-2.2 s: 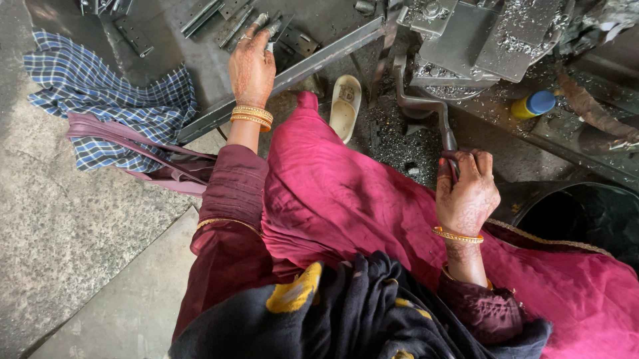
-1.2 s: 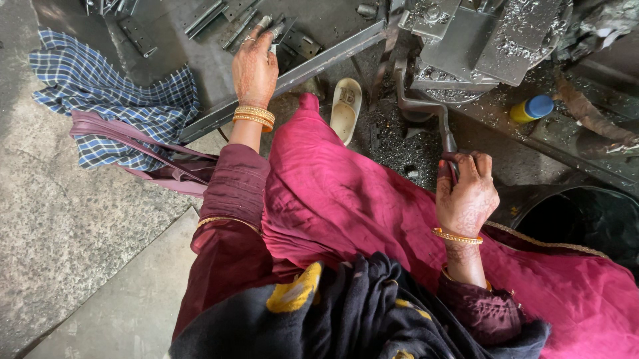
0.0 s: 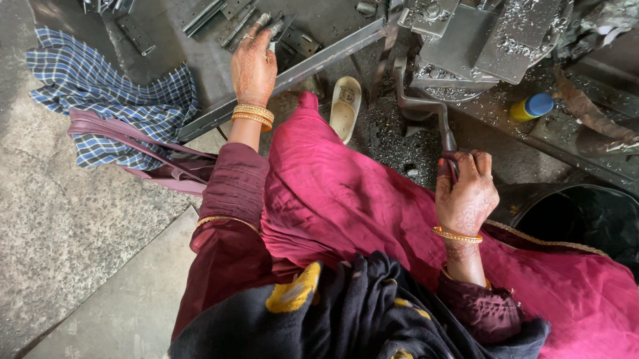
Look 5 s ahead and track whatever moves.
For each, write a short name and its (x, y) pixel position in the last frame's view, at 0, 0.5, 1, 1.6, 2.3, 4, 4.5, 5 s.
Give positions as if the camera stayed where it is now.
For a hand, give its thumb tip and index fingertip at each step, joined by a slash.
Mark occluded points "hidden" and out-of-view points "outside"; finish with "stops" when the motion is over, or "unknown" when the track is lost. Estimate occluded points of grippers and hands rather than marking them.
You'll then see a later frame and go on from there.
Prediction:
steel hinge: (274, 31) (274, 31) (274, 31) (274, 31) (275, 30) (288, 23) stops
left hand: (267, 51)/(267, 33) (268, 50)/(267, 33) (267, 50)/(267, 32) (268, 50)/(267, 32) (268, 49)/(268, 31) (281, 40)/(286, 19) (282, 42)/(283, 24) (280, 41)/(279, 20)

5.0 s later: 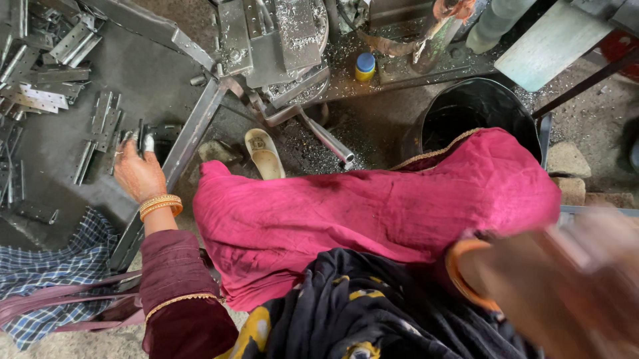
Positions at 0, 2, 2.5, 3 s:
bent steel crank handle: (298, 109) (305, 111) (310, 111) (312, 114)

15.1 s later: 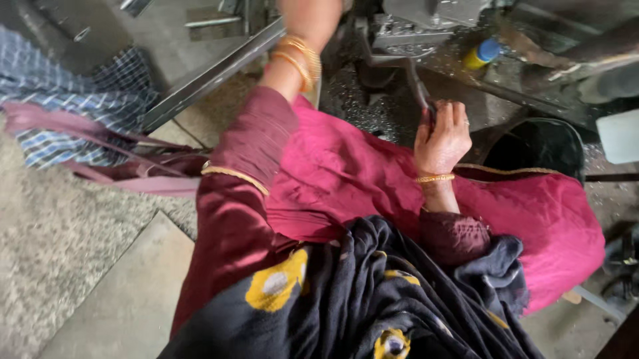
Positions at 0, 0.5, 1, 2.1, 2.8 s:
steel hinge with drilled holes: hidden hidden hidden (407, 102) (426, 100)
right hand: (426, 113)/(434, 104) (425, 114)/(429, 110) (423, 112)/(428, 108) (413, 114)/(438, 72) (445, 112)/(456, 84)

